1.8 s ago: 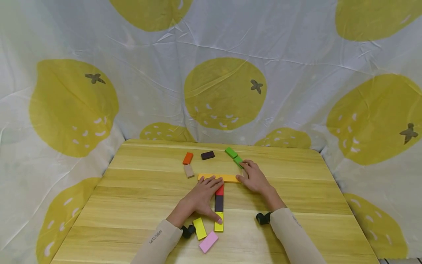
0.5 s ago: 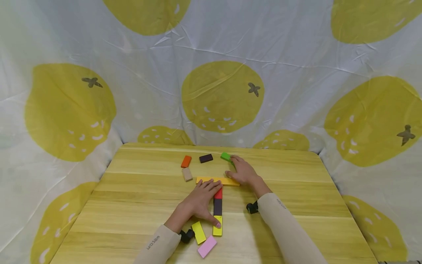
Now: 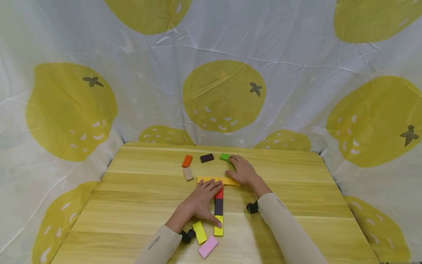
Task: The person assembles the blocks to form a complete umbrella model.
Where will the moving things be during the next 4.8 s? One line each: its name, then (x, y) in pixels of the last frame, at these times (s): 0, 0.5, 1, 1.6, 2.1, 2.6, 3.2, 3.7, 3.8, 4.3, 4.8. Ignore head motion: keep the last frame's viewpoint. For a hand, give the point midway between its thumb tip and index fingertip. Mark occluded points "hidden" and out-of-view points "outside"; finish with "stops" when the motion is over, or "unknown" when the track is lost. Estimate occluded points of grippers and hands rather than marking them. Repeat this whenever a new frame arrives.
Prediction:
right hand: (223, 165) (223, 165) (224, 166) (225, 166) (228, 166) (230, 170) stops

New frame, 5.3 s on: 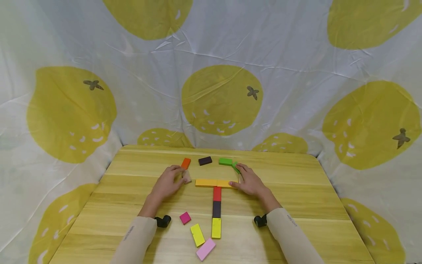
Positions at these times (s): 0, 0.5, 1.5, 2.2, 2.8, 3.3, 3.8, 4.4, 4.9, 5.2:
left hand: (180, 175) (183, 175) (185, 174) (188, 175) (187, 175) (188, 176) (187, 175) (179, 165) (181, 161) (183, 162)

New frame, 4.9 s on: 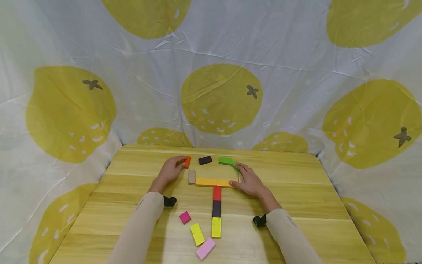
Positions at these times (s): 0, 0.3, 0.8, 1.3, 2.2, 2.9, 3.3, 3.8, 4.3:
dark orange block: (187, 162) (189, 162) (193, 163) (196, 164) stops
left hand: (181, 161) (182, 162) (187, 162) (190, 163) stops

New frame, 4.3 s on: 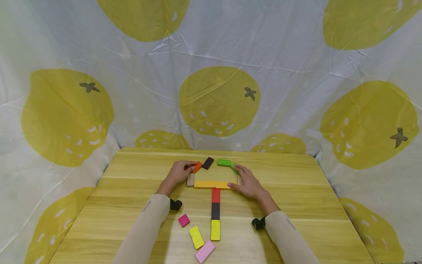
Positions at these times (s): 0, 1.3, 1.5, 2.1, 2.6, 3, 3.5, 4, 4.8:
left hand: (191, 166) (192, 166) (196, 162) (206, 168) (207, 167) (206, 167) (205, 167) (195, 163) (195, 165)

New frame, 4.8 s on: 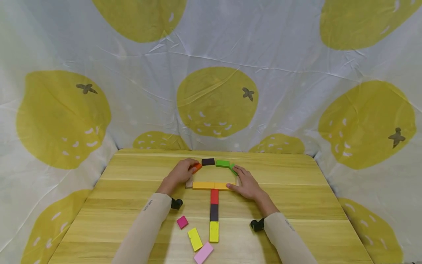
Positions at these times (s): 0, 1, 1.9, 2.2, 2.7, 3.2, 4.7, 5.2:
left hand: (193, 166) (204, 171) (203, 171) (201, 171) (202, 173) (205, 175) stops

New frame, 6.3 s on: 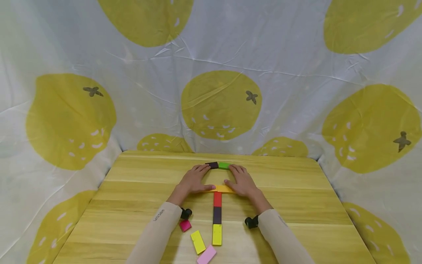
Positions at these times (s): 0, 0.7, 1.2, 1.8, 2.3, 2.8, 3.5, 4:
right hand: (223, 174) (230, 176) (230, 176) (230, 179) (230, 179) (230, 179) (233, 181) (226, 196)

